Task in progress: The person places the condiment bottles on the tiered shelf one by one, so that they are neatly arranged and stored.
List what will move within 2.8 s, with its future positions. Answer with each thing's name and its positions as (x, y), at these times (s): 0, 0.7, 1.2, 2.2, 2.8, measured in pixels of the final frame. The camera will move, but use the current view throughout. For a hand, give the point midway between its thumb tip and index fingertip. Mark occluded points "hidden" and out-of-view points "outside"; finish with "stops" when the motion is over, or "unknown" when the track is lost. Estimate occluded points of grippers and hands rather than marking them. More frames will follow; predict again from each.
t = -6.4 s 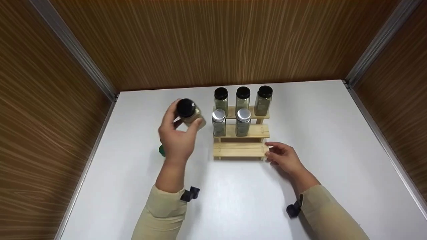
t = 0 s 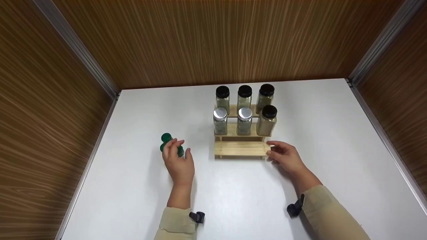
small green-capped shaker bottle: (180, 152) (186, 155) (188, 156) (211, 141) (217, 140)
left hand: (191, 143) (192, 148) (196, 151) (219, 135) (222, 135)

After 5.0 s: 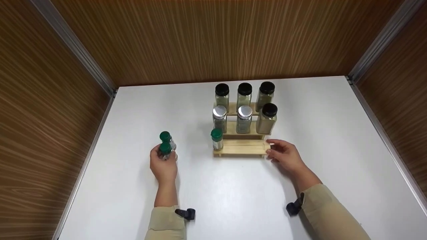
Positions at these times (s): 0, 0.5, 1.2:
small green-capped shaker bottle: (167, 151) (176, 145) (205, 130)
left hand: (171, 147) (179, 139) (209, 125)

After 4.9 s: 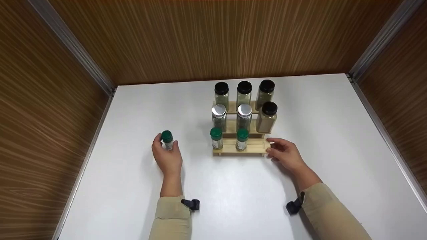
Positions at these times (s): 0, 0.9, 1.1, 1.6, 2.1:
small green-capped shaker bottle: (168, 140) (170, 146) (173, 147) (182, 144) (189, 135)
left hand: (172, 135) (175, 141) (178, 142) (188, 138) (194, 128)

